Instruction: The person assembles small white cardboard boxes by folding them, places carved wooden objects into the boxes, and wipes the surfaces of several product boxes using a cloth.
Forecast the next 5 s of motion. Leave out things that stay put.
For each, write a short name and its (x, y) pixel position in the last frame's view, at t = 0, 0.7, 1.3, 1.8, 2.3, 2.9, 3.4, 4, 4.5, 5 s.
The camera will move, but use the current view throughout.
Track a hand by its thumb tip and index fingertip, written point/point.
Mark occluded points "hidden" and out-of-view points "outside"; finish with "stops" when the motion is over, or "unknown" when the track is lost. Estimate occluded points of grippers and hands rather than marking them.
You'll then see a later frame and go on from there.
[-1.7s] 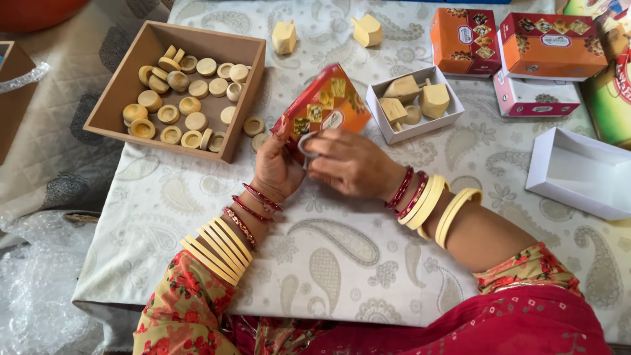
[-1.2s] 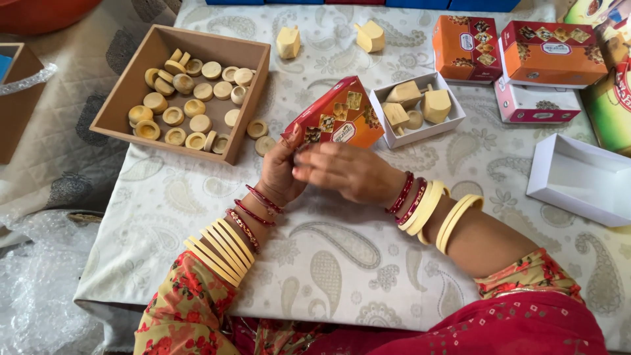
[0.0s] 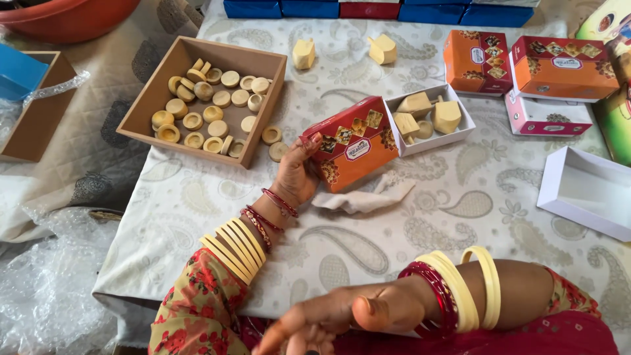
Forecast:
orange and red printed box lid: (352, 144) (347, 138) (341, 129) (343, 133) (343, 133) (349, 142) (345, 118) (353, 128) (328, 121) (323, 125)
small white cloth: (363, 199) (331, 195) (357, 137) (359, 135) (365, 120) (366, 122) (376, 112) (358, 138) (344, 146) (354, 115)
left hand: (312, 135)/(317, 131) (306, 134)/(315, 128) (308, 129)/(327, 126) (310, 131)/(330, 129) (337, 156)/(338, 128) (333, 145)/(330, 123) (323, 142)/(331, 121) (347, 167)/(347, 142) (304, 129)/(317, 123) (298, 131)/(314, 117)
right hand: (366, 300)/(283, 335) (354, 189)/(337, 188) (346, 165)/(337, 162) (342, 175)/(330, 168) (339, 168)/(323, 142) (489, 185)/(485, 177) (359, 147)/(342, 140) (347, 159)/(324, 157) (338, 170)/(323, 167) (356, 143)/(339, 137)

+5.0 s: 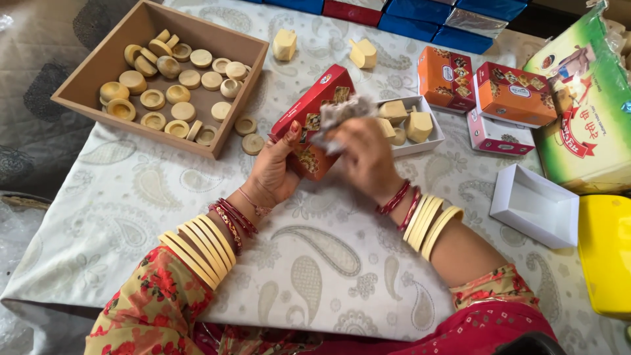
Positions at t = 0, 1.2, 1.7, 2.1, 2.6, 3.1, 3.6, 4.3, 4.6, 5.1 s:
orange and red printed box lid: (315, 121) (310, 115) (333, 115) (322, 107) (334, 124) (343, 138) (320, 124) (310, 150) (307, 164) (309, 156)
small white cloth: (343, 116) (328, 142) (342, 137) (333, 139) (396, 113) (379, 105) (377, 105) (316, 206) (337, 154) (314, 155)
left hand: (291, 124)/(306, 112) (292, 132)/(295, 116) (305, 137)/(333, 132) (277, 126)/(314, 118) (321, 161)/(326, 134) (333, 179)/(340, 154) (298, 144)/(305, 119) (257, 123)/(316, 122) (289, 134)/(315, 129) (281, 128)/(314, 124)
right hand: (343, 144)/(329, 135) (323, 170)/(328, 159) (319, 168)/(319, 150) (317, 169)/(325, 147) (376, 129)/(383, 130) (375, 116)/(367, 96) (383, 105)/(378, 90) (325, 219)/(312, 206) (328, 173)/(325, 139) (321, 186)/(314, 159)

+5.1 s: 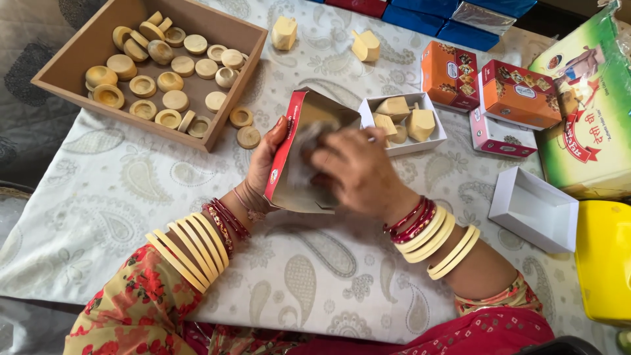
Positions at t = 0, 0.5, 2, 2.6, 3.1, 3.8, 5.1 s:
orange and red printed box lid: (308, 151) (314, 163) (304, 156) (306, 151) (314, 152) (305, 152) (285, 130)
small white cloth: (314, 150) (329, 142) (321, 145) (306, 194) (303, 201) (314, 162) hidden
left hand: (279, 120)/(314, 118) (309, 147)/(329, 105) (294, 143)/(312, 92) (286, 145)/(307, 94) (288, 129)/(322, 131) (288, 135)/(309, 94) (238, 109)/(282, 100)
right hand: (319, 183)/(313, 154) (333, 157)/(326, 140) (328, 157)/(320, 146) (316, 191)/(307, 182) (319, 195)/(303, 186) (325, 159)/(316, 143) (305, 196)/(303, 178)

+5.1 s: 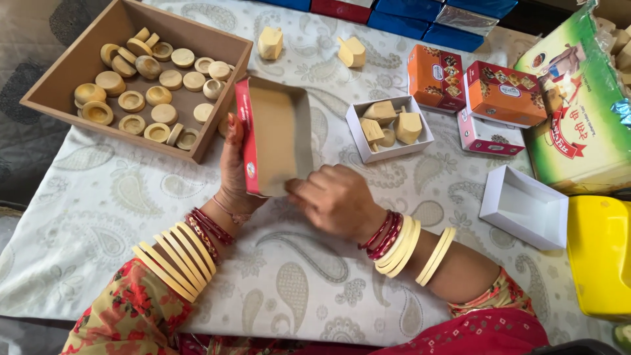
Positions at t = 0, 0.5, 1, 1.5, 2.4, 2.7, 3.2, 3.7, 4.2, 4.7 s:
orange and red printed box lid: (274, 136) (329, 136) (318, 153) (328, 188) (323, 187) (322, 193) (326, 190) (322, 186) (325, 180) (328, 186)
small white cloth: hidden (396, 169) (381, 160) (344, 164) (327, 202) (312, 172) (345, 186) (315, 209) (311, 207) (371, 171)
left hand: (227, 117)/(270, 106) (295, 151)/(291, 123) (302, 167)/(278, 110) (314, 223)/(303, 128) (308, 230)/(314, 141) (298, 232)/(315, 142) (298, 230)/(318, 147) (297, 229)/(315, 148) (298, 216)/(316, 158) (302, 228)/(324, 167)
right hand: (296, 200)/(294, 182) (384, 128)/(372, 119) (358, 150)/(366, 135) (359, 164)/(344, 135) (347, 201)/(331, 201) (337, 178)/(316, 166) (360, 183)/(345, 179) (336, 214)/(318, 218) (330, 219)/(317, 217) (379, 177)/(376, 164)

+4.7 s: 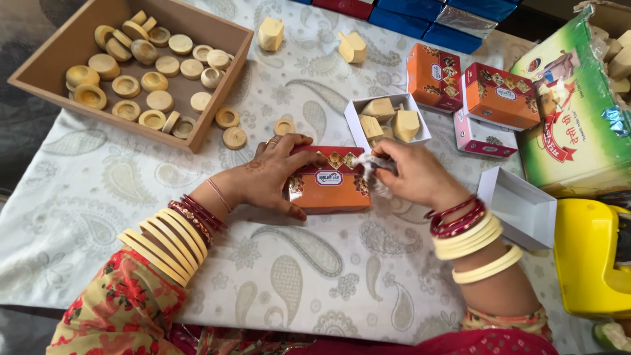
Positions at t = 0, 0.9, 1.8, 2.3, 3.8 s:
orange and red printed box lid: (328, 178) (340, 179) (345, 90) (376, 108) (367, 123)
small white cloth: (371, 166) (409, 162) (410, 139) (415, 140) (409, 146)
white box of wooden spinning tops: (388, 122) (388, 122) (365, 127) (362, 143) (361, 152)
left hand: (300, 220)/(325, 160) (305, 220)/(335, 165) (336, 132)/(318, 79) (352, 138)/(369, 97) (347, 110)/(345, 83)
right hand: (379, 171)/(376, 159) (406, 170)/(415, 156) (411, 146)/(410, 129) (414, 131)/(405, 123) (400, 140)/(400, 123)

